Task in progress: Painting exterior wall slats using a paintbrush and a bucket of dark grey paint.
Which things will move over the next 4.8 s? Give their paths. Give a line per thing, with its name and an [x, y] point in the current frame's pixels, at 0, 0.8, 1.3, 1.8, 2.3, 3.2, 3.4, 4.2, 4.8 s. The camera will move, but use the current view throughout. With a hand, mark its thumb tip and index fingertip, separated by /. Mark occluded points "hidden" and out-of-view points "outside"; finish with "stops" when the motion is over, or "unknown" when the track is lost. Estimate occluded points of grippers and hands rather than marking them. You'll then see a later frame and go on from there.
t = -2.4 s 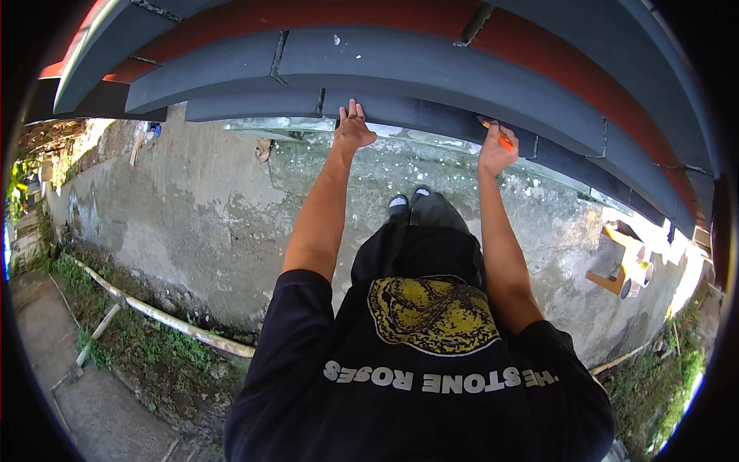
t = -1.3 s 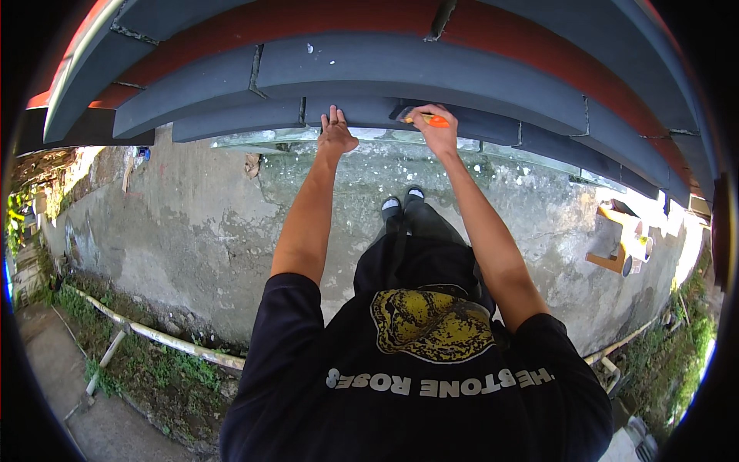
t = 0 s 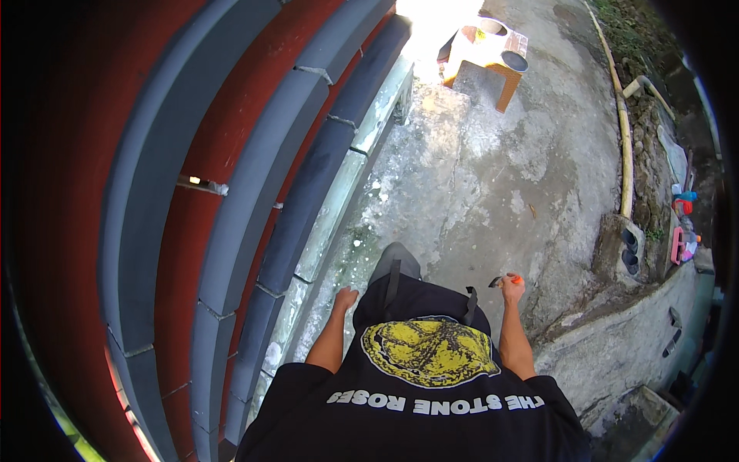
paintbrush with orange-tipped wooden handle: [507, 281] [535, 253] [564, 112] [532, 49] [503, 31] [487, 38] stops
left hand: [357, 295]/[349, 291] [413, 170]/[409, 173] [438, 117]/[435, 125] [464, 57]/[462, 58] [478, 46]/[472, 49] [477, 39]/[478, 46] stops
right hand: [504, 278]/[506, 276] [528, 246]/[530, 250] [563, 110]/[564, 113] [531, 46]/[534, 52] [500, 29]/[501, 31] [485, 36]/[486, 40] stops

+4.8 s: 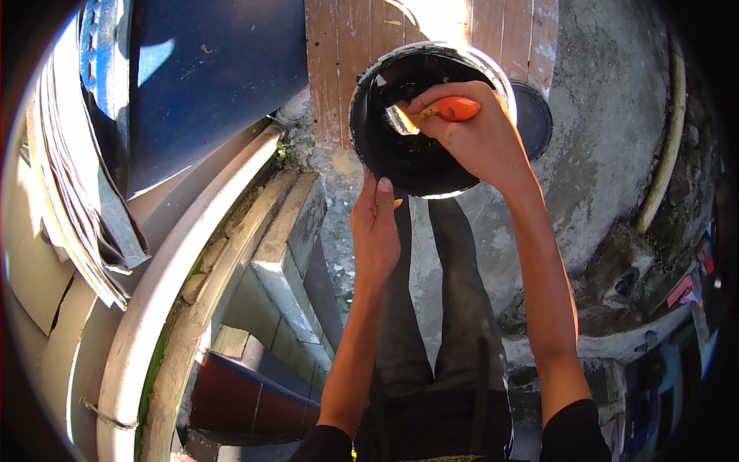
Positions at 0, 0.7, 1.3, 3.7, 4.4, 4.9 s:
paintbrush with orange-tipped wooden handle: [428, 112] [473, 141] [515, 225] [347, 396] [334, 413] [338, 410]
left hand: [384, 179]/[393, 175] [387, 177]/[383, 158] [400, 329]/[397, 323] [420, 384]/[421, 380] [348, 406]/[342, 406] [349, 402]/[339, 402]
right hand: [431, 125]/[421, 111] [510, 157]/[494, 132] [549, 233]/[535, 218] [346, 398]/[345, 395] [335, 414]/[333, 412] [339, 411]/[336, 410]

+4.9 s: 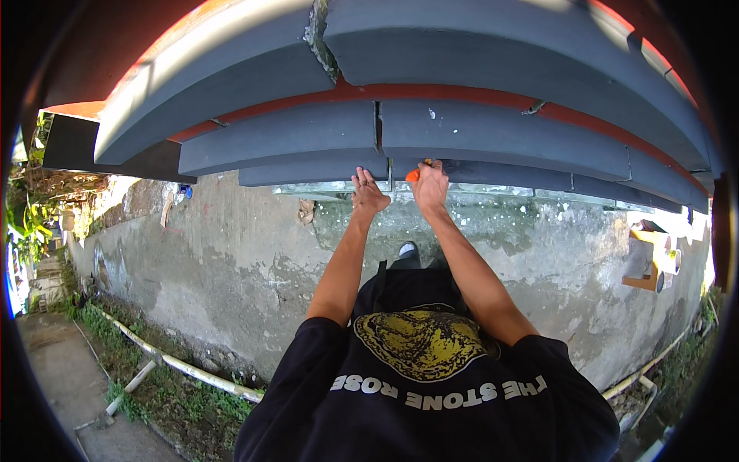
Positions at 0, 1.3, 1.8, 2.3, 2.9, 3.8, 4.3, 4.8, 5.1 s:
paintbrush with orange-tipped wooden handle: [420, 171] [489, 177] [420, 181] [519, 179] [496, 177] [431, 170] [416, 171] [417, 173] [401, 173]
right hand: [418, 175]/[420, 165] [487, 176]/[487, 169] [421, 184]/[421, 176] [514, 179]/[515, 173] [489, 174]/[489, 171] [430, 167]/[430, 165] [417, 170]/[417, 169] [413, 172]/[415, 168] [404, 179]/[399, 167]

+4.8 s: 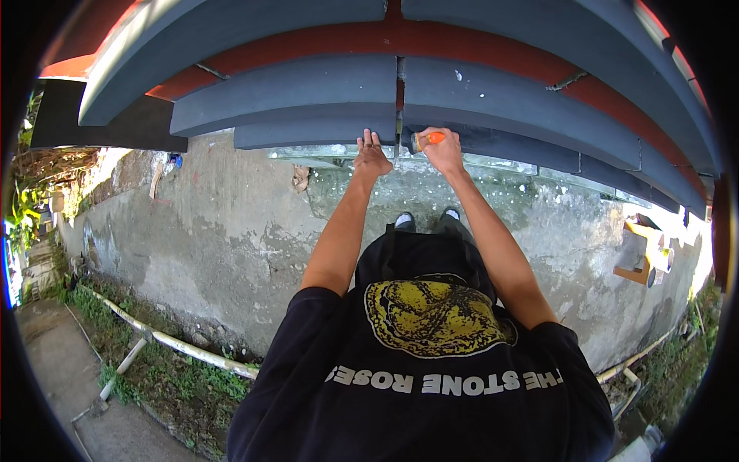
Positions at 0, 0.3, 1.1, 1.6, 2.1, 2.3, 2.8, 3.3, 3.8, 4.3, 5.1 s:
paintbrush with orange-tipped wooden handle: [425, 140] [409, 138] [407, 147] [412, 155] [522, 159] [489, 152] [522, 154] [475, 143] [449, 133] [433, 131] [508, 139]
right hand: [421, 138]/[422, 134] [412, 145]/[407, 132] [412, 153]/[404, 143] [410, 158]/[410, 150] [517, 154]/[518, 152] [487, 151]/[488, 147] [518, 151]/[518, 148] [475, 144]/[474, 137] [451, 135]/[448, 130] [435, 133]/[429, 127] [507, 142]/[503, 132]

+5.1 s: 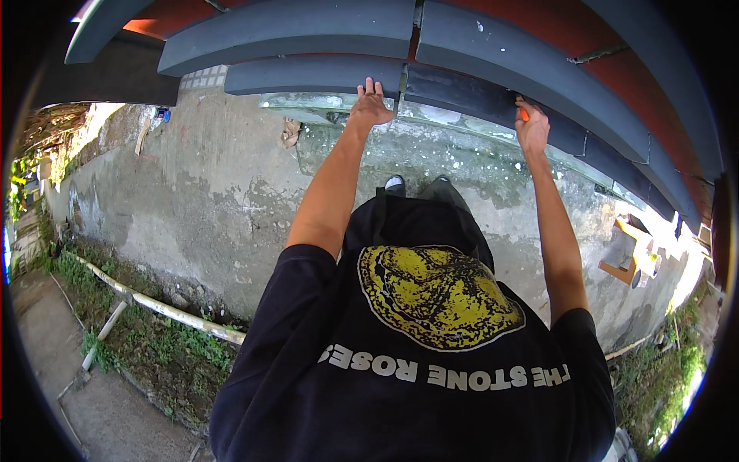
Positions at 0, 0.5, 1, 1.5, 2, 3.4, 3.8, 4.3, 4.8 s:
paintbrush with orange-tipped wooden handle: [521, 109] [498, 100] [504, 98] [480, 90] [435, 93] [524, 106] [513, 109] [516, 111] [522, 108]
right hand: [519, 111]/[516, 102] [489, 95]/[488, 92] [500, 92]/[505, 92] [479, 88]/[485, 84] [434, 95]/[433, 94] [521, 99]/[525, 99] [515, 97]/[517, 96] [520, 100]/[525, 98] [534, 99]/[532, 99]

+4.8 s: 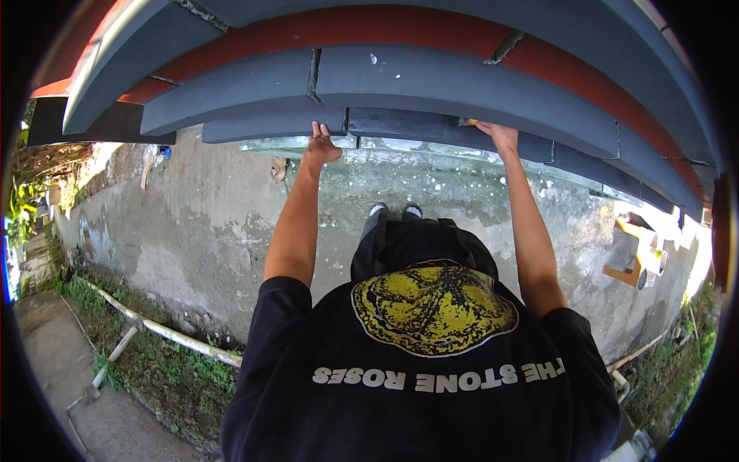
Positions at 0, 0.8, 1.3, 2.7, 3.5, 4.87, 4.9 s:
paintbrush with orange-tipped wooden handle: [472, 122] [472, 123] [468, 121] [474, 130] [406, 115] [396, 115] [394, 115]
right hand: [482, 110]/[483, 111] [479, 109]/[481, 106] [477, 110]/[479, 107] [466, 128]/[470, 125] [403, 107]/[412, 110] [391, 106]/[398, 107] [388, 107]/[394, 108]

